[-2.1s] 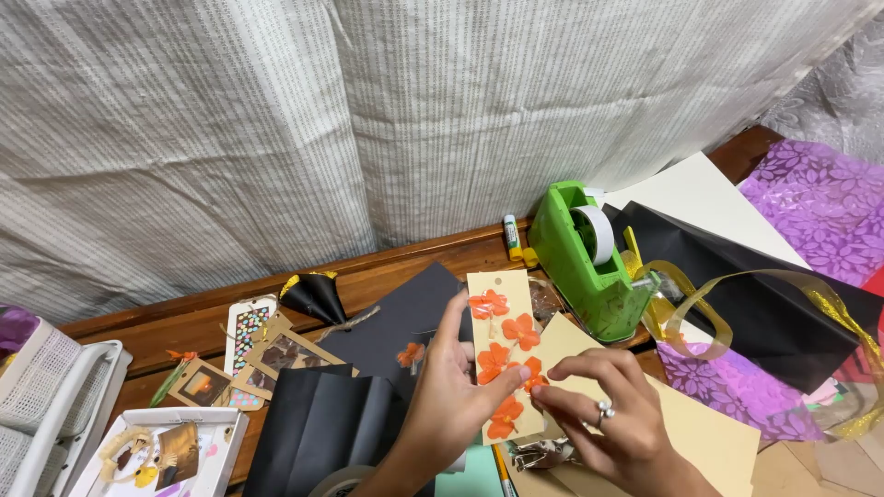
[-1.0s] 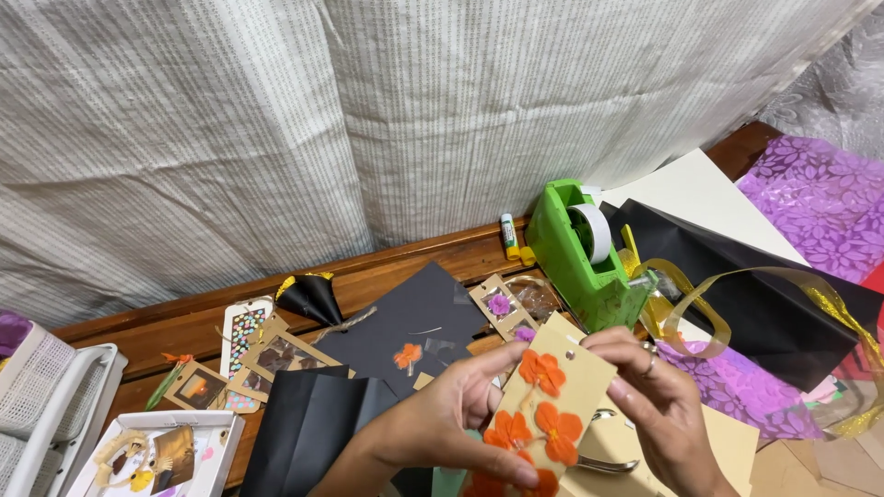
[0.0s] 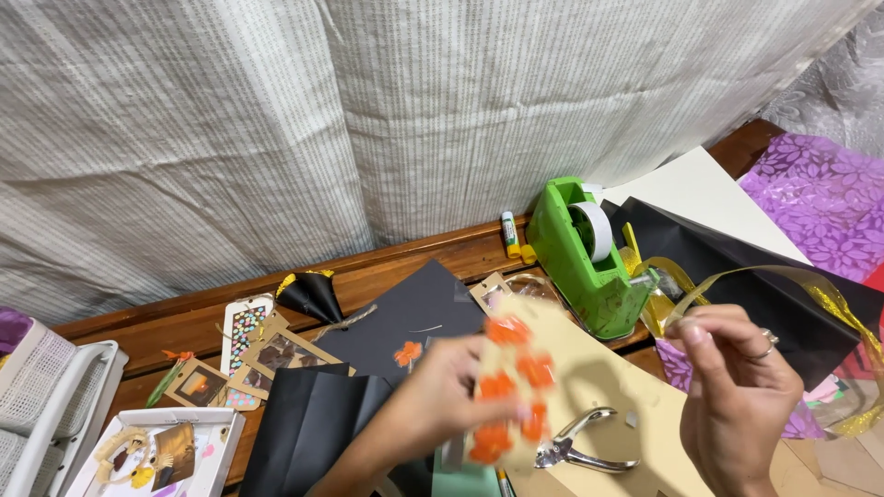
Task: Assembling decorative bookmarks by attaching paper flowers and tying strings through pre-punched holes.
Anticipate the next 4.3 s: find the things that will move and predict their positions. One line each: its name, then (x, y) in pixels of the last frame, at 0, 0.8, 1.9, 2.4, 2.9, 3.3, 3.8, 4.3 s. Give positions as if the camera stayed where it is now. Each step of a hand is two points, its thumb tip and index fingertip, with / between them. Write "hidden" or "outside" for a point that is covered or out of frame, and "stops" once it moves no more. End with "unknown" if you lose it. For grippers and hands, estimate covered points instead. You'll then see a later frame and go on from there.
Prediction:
tan bookmark with orange flowers: (514, 387) (523, 452) (549, 410) (552, 404) (550, 401) (555, 402) (562, 426) (544, 442)
left hand: (533, 412)/(538, 387) (532, 459)/(539, 417) (544, 413)/(553, 426) (540, 406)/(550, 422) (536, 406)/(553, 415) (548, 406)/(546, 431) (548, 421)/(555, 456) (562, 426)/(556, 364)
right hand: (687, 329)/(692, 326) (569, 419)/(566, 327) (572, 404)/(570, 395) (569, 398)/(567, 394) (573, 396)/(568, 394) (565, 390)/(568, 392) (576, 408)/(598, 349) (570, 397)/(568, 346)

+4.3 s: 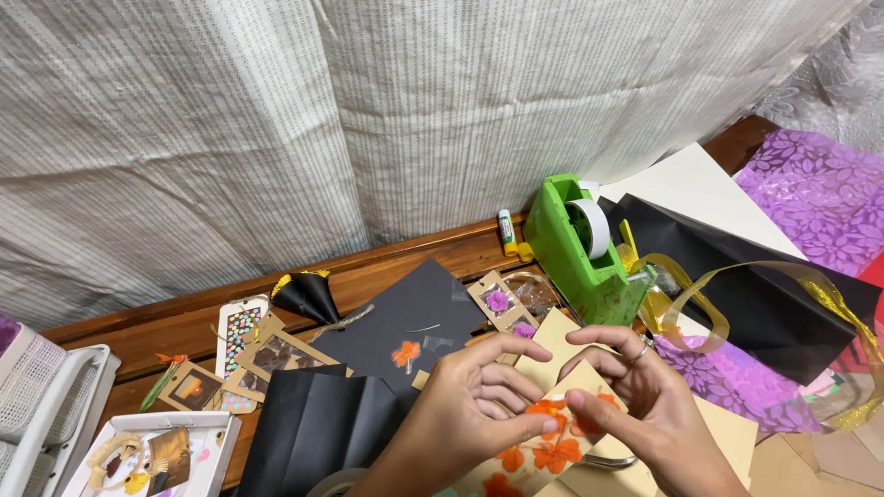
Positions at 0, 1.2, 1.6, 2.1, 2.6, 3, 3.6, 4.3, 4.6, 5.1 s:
tan bookmark with orange flowers: (543, 442) (564, 412) (564, 410) (572, 414) (571, 415) (569, 412) (576, 416) stops
left hand: (561, 425)/(553, 363) (548, 411)/(553, 423) (550, 417)/(567, 402) (554, 417)/(574, 403) (553, 418)/(574, 403) (550, 413)/(569, 395) (556, 422)/(573, 412) (552, 417)/(568, 397) (559, 428)/(572, 404) (568, 430)/(571, 405)
right hand: (568, 396)/(566, 344) (577, 398)/(590, 387) (577, 399)/(587, 390) (584, 404)/(588, 396) (581, 408)/(593, 402) (580, 403)/(587, 395) (586, 407)/(586, 401) (589, 405)/(604, 402) (584, 398)/(599, 401) (579, 417)/(601, 419)

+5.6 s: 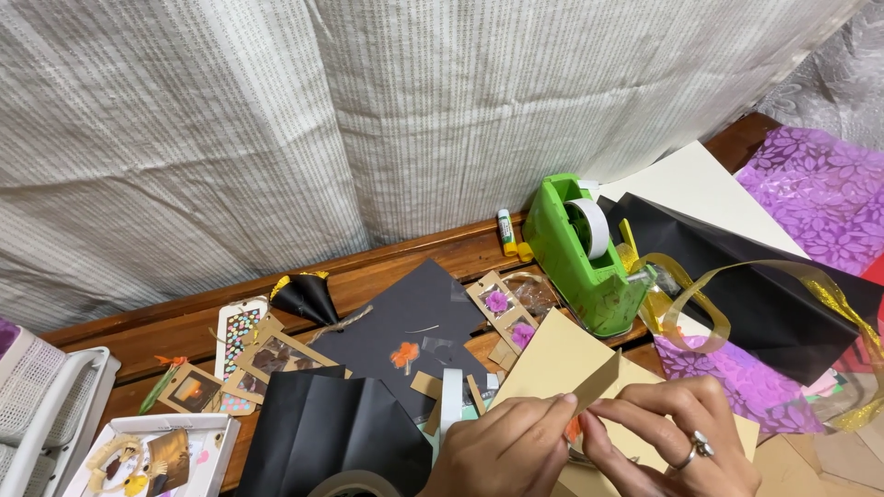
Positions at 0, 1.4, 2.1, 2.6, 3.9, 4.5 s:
tan bookmark with orange flowers: (579, 411) (568, 419) (566, 411) (575, 414) (558, 378) (554, 374)
left hand: (565, 431)/(570, 411) (555, 420)/(573, 411) (559, 419)/(569, 409) (552, 424)/(574, 412) (549, 402)/(561, 422) (539, 393)/(553, 422)
right hand: (582, 402)/(596, 405) (576, 418)/(586, 407) (574, 407)/(586, 398) (581, 404)/(589, 399) (565, 403)/(569, 386) (557, 403)/(559, 387)

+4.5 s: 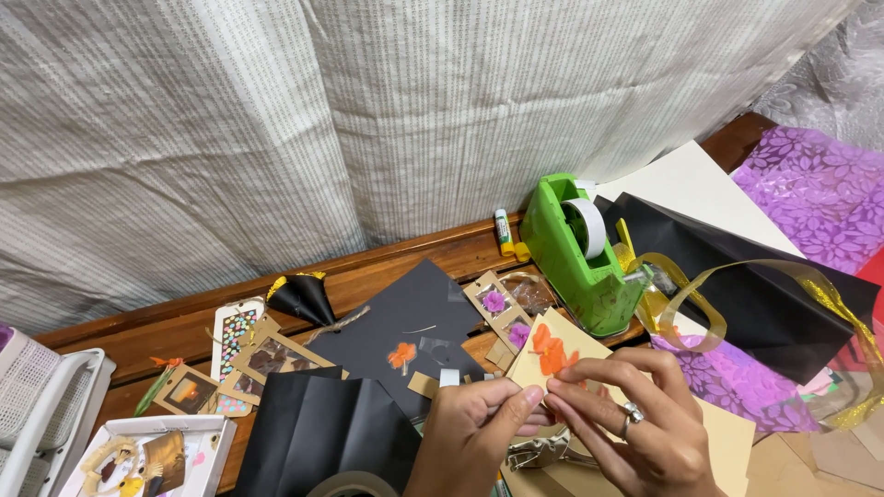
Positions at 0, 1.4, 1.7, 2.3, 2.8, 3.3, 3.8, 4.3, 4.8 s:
tan bookmark with orange flowers: (551, 373) (566, 380) (565, 376) (566, 377) (568, 375) (577, 370) (558, 351) (566, 379) (562, 381)
left hand: (536, 392)/(550, 420) (551, 407)/(528, 449) (542, 402)/(531, 440) (554, 413)/(531, 457) (549, 414)/(563, 400) (561, 424)/(569, 390) (510, 374)/(502, 423) (519, 387)/(516, 429) (530, 384)/(539, 394)
right hand: (554, 402)/(556, 386) (563, 402)/(572, 405) (562, 399)/(566, 396) (566, 397)/(568, 391) (569, 399)/(567, 390) (570, 400)/(583, 405) (633, 392)/(618, 386) (609, 366)/(589, 363) (593, 368)/(582, 382)

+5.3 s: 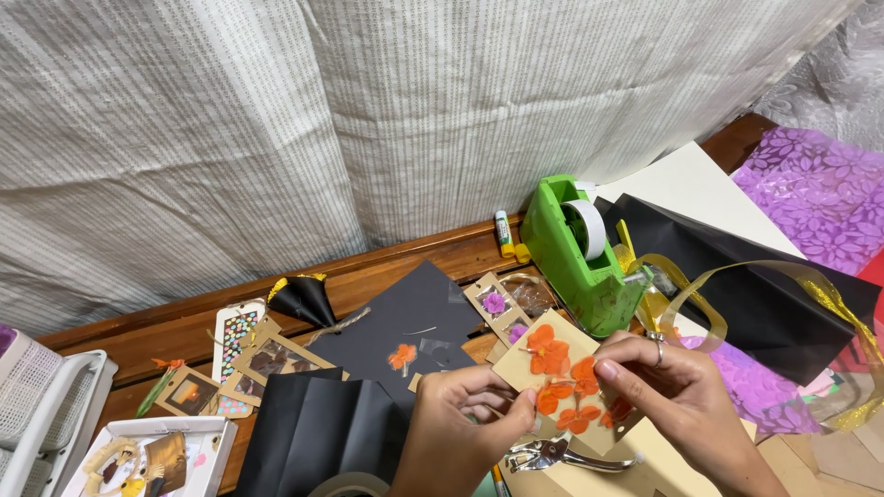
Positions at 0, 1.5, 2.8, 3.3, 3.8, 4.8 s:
tan bookmark with orange flowers: (568, 382) (568, 383) (566, 406) (557, 402) (540, 339) (499, 358)
left hand: (537, 398)/(532, 415) (505, 367)/(519, 409) (550, 416)/(484, 432) (534, 389)/(532, 383) (513, 375)/(503, 349) (502, 385)/(510, 367)
right hand: (602, 369)/(589, 381) (601, 369)/(587, 378) (557, 406)/(563, 407) (615, 419)/(556, 399) (579, 353)/(566, 359) (557, 313)/(527, 334)

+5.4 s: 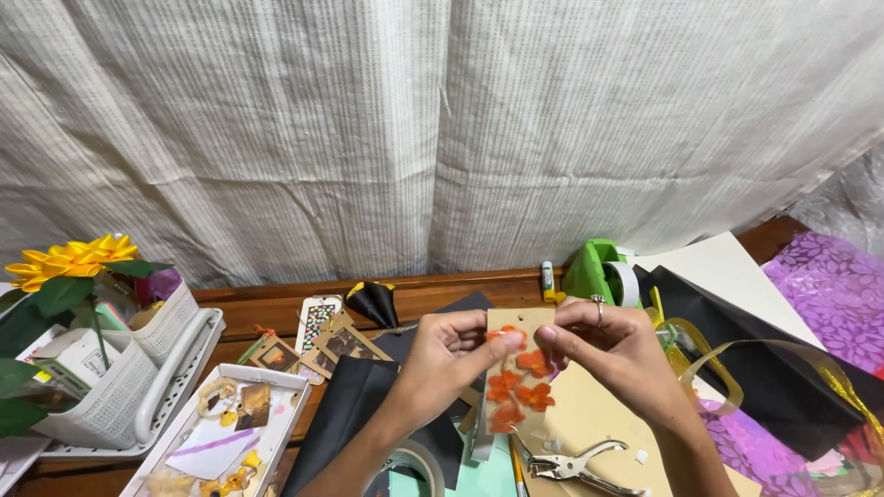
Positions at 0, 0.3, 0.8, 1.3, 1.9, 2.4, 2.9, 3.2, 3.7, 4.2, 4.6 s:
tan bookmark with orange flowers: (519, 373) (515, 374) (525, 364) (519, 365) (524, 330) (556, 364) (549, 346) (558, 349) (535, 373) (517, 373) (533, 383)
left hand: (521, 341)/(512, 355) (511, 334)/(479, 367) (495, 322)/(513, 322) (518, 336)/(519, 348) (524, 341)/(530, 324) (560, 366)/(564, 355) (553, 376)/(542, 374) (558, 384)/(558, 378) (524, 330)/(519, 341) (516, 325)/(517, 323) (533, 340)/(536, 345)
right hand: (543, 334)/(540, 348) (538, 335)/(532, 343) (550, 322)/(547, 336) (529, 336)/(534, 348) (583, 319)/(545, 316) (557, 408)/(561, 408) (580, 394)/(568, 385) (569, 385)/(570, 411) (548, 404)/(544, 423) (534, 414)/(533, 426) (527, 414)/(523, 425)

